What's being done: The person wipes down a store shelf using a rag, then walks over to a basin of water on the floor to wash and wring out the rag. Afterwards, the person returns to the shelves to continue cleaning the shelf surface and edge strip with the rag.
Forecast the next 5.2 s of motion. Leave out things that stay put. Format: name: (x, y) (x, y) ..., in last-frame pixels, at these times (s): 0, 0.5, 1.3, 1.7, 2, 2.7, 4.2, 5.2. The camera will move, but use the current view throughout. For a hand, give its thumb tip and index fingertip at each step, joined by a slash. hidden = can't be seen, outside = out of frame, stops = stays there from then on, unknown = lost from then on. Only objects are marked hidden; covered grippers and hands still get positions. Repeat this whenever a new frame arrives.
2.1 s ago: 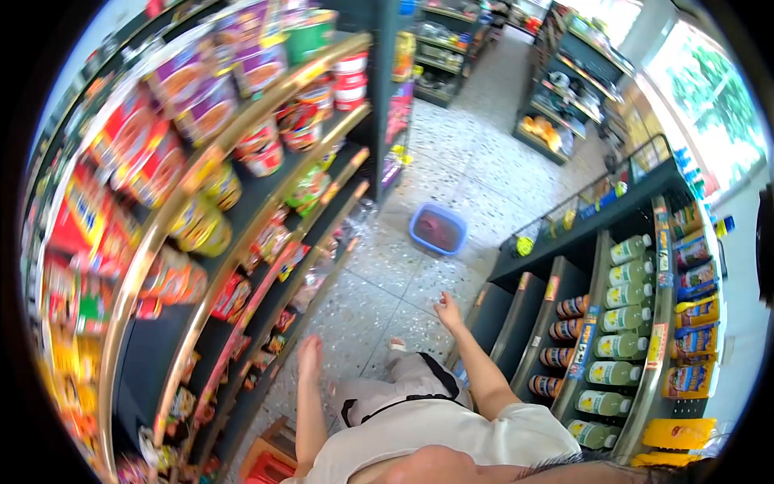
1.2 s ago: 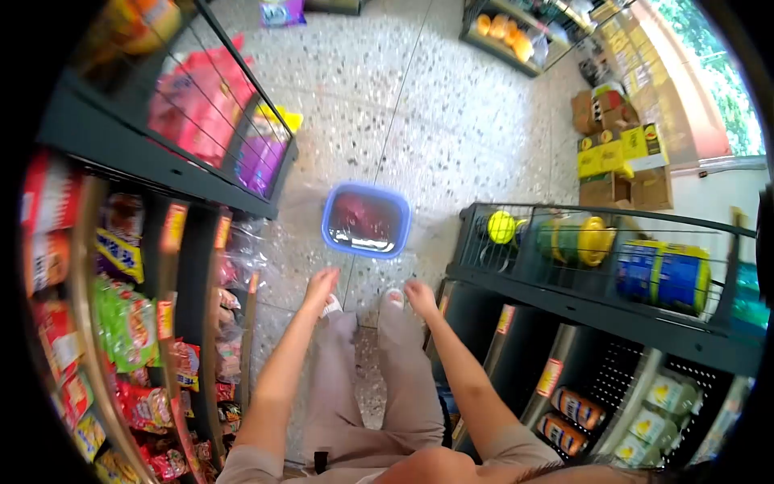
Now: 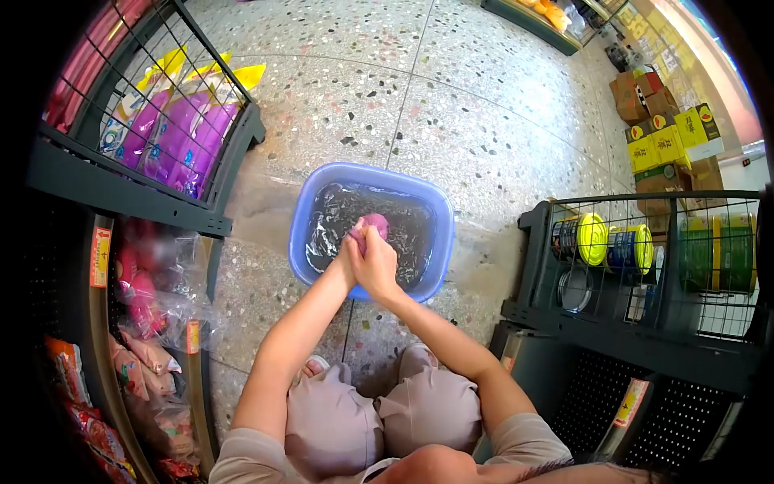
pink-purple rag: (370, 229) (375, 232) (363, 221) (360, 221) (368, 230) (360, 226) (365, 237) (373, 246)
left hand: (362, 215)/(373, 226) (353, 222)/(356, 223) (358, 202)/(371, 208) (363, 211)/(377, 214) (340, 220)/(348, 218) (352, 205)/(370, 211) (362, 213)/(375, 222) (391, 254)/(391, 250)
right hand: (349, 239)/(361, 238) (398, 209)/(406, 217) (338, 239)/(354, 242) (350, 206)/(363, 218) (388, 208)/(398, 213) (345, 243)/(350, 241) (367, 245)/(360, 235) (361, 224)/(352, 226)

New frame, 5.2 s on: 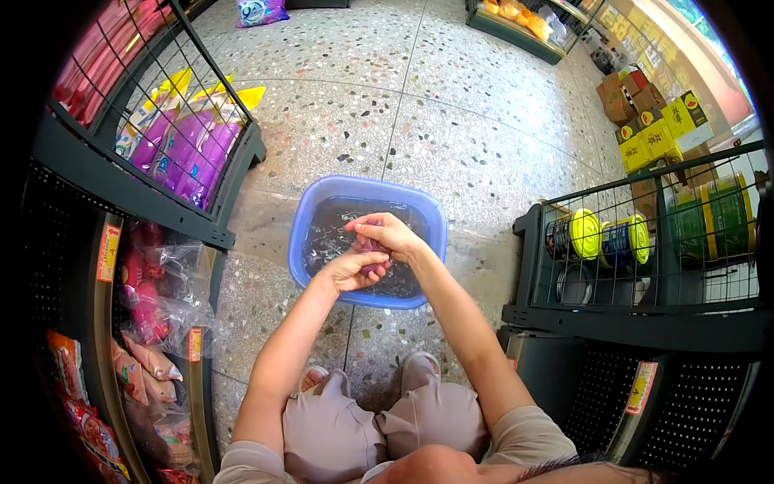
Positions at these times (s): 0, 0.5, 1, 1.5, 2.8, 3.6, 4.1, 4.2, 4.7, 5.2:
blue plastic basin: (368, 241) (368, 241) (368, 241) (369, 241) (338, 481) outside (323, 479) stops
pink-purple rag: (368, 248) (367, 239) (379, 248) (447, 278) outside outside outside outside outside hidden
left hand: (385, 256)/(385, 252) (385, 258)/(382, 262) (394, 261)/(380, 250) (298, 221)/(295, 221) (215, 438)/(226, 443) (258, 473)/(262, 477) (264, 464)/(267, 465) (266, 463)/(268, 462) outside unknown
right hand: (356, 228)/(347, 230) (364, 222)/(361, 227) (377, 225)/(374, 230) (437, 246)/(443, 248) (454, 476)/(467, 467) outside (377, 483)/(387, 483) outside/(389, 482) outside unknown

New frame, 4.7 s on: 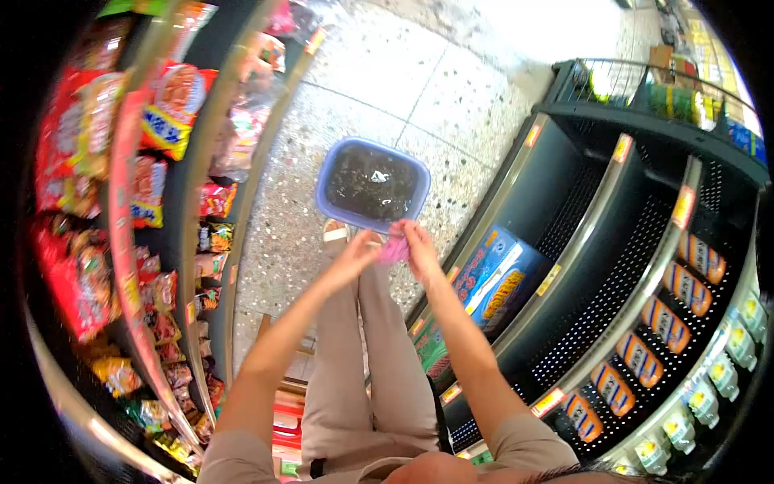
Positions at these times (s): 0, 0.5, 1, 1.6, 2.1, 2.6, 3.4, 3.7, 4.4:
pink-purple rag: (393, 247) (278, 447) outside outside outside outside outside outside (182, 462)
left hand: (376, 247)/(370, 230) (253, 425)/(261, 412) (235, 474)/(234, 470) outside outside outside outside outside (179, 445)/(171, 436)
right hand: (406, 224)/(398, 222) (293, 466)/(271, 461) outside outside outside outside outside outside/(157, 482) (155, 469)/(150, 462)

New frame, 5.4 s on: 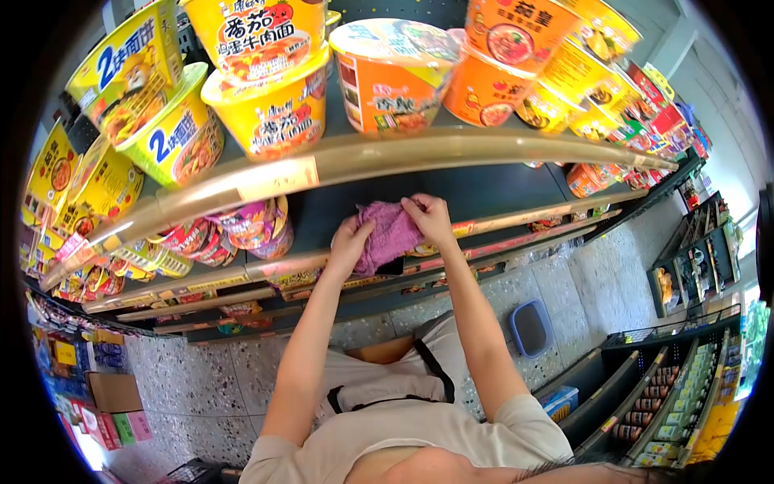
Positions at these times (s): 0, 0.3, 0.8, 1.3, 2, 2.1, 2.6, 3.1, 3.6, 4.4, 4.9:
pink-purple rag: (386, 234) (394, 267) (424, 313) (390, 318) (402, 326) (402, 329) (383, 342) (372, 342) (386, 337) (413, 287) (399, 276)
white rag: (372, 236) (372, 236) (372, 236) (372, 236) (372, 236) (372, 236) (372, 236) (372, 236) (372, 236) (372, 236) (352, 236)
left hand: (370, 220)/(375, 217) (379, 252)/(387, 245) (404, 309)/(402, 309) (373, 318)/(374, 284) (362, 320)/(366, 306) (367, 319)/(369, 306) (354, 329)/(352, 304) (336, 317)/(344, 313) (388, 332)/(378, 317) (378, 263)/(372, 244) (333, 249)/(336, 234)
right hand: (404, 200)/(407, 206) (420, 243)/(417, 251) (456, 291)/(449, 297) (411, 317)/(407, 302) (433, 308)/(444, 285) (430, 313)/(438, 293) (410, 345)/(412, 334) (399, 340)/(401, 332) (396, 318)/(392, 313) (415, 280)/(420, 260) (397, 274)/(400, 252)

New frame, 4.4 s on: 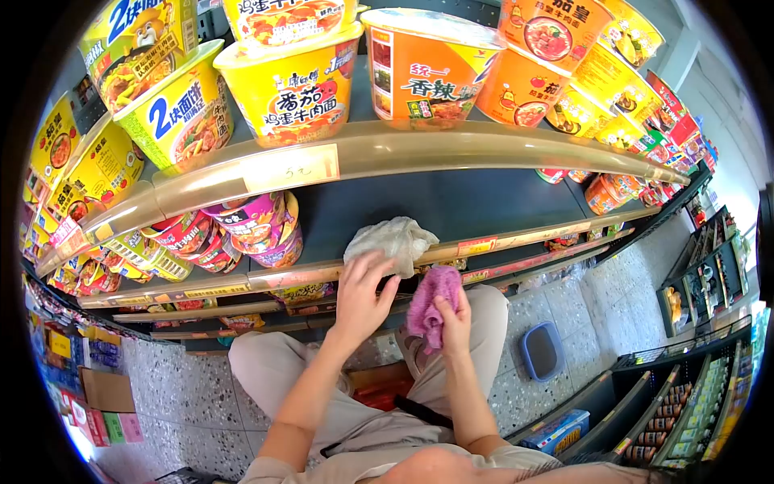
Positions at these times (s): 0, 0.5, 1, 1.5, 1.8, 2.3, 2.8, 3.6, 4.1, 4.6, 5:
pink-purple rag: (433, 305) (418, 293) (348, 272) (363, 275) (378, 272) (385, 277) (380, 254) (375, 279) (372, 279) (392, 261) (447, 221)
white rag: (391, 244) (368, 247) (327, 260) stops
stack of purple noodle cups: (261, 226) (261, 226) (261, 227) (329, 203) (417, 186) (532, 182) (567, 189) stops
stack of red noodle cups: (196, 240) (196, 240) (196, 240) (196, 240) (196, 240) (196, 240) (196, 240) (196, 240) (214, 233) (303, 207) (404, 192)
left hand: (397, 277)/(392, 255) (347, 260)/(351, 243) (278, 257)/(238, 247) (332, 215)/(297, 187) (417, 195)/(399, 165) (534, 194)/(521, 160) (562, 207)/(540, 165) (212, 261)/(178, 263) (228, 237)/(184, 222) (309, 203)/(271, 184) (414, 193)/(394, 170)
right hand: (436, 297)/(441, 276) (416, 290)/(419, 267) (351, 284)/(345, 247) (370, 288)/(359, 249) (390, 286)/(375, 245) (393, 286)/(379, 256) (387, 282)/(378, 255) (374, 285)/(362, 254) (372, 285)/(360, 253) (390, 268)/(384, 228) (442, 218)/(442, 185)

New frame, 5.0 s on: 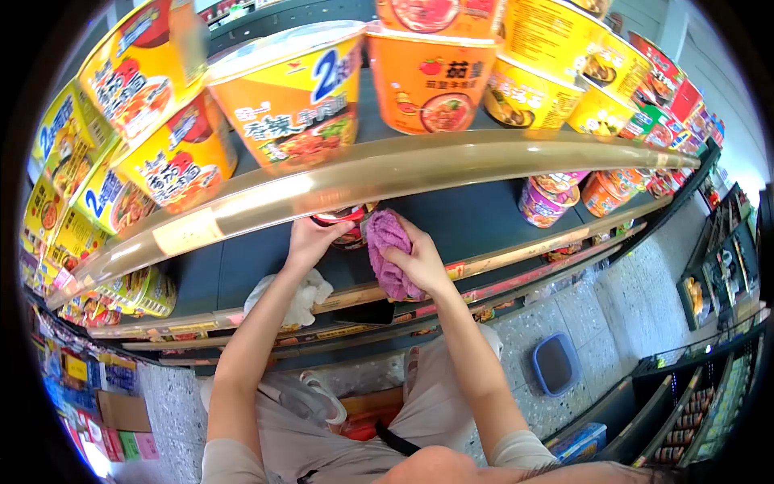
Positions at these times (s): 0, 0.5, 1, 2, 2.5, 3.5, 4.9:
pink-purple rag: (392, 253) (467, 237) (475, 231) (455, 252) (455, 240) (394, 238) (402, 289)
white rag: (290, 296) (290, 296) (290, 296) (281, 300) (206, 304) (198, 311) (206, 304)
stack of red noodle cups: (345, 225) (460, 187) (494, 188) (488, 195) stops
left hand: (354, 225)/(335, 202) (470, 199)/(455, 172) (503, 190)/(490, 174) (289, 303)/(283, 288) (203, 312)/(197, 298) (235, 310)/(232, 299) (201, 311)/(201, 303)
right hand: (383, 251)/(385, 212) (465, 227)/(468, 203) (475, 223)/(483, 203) (450, 245)/(463, 225) (449, 236)/(461, 213) (403, 241)/(389, 235) (393, 296)/(401, 276)

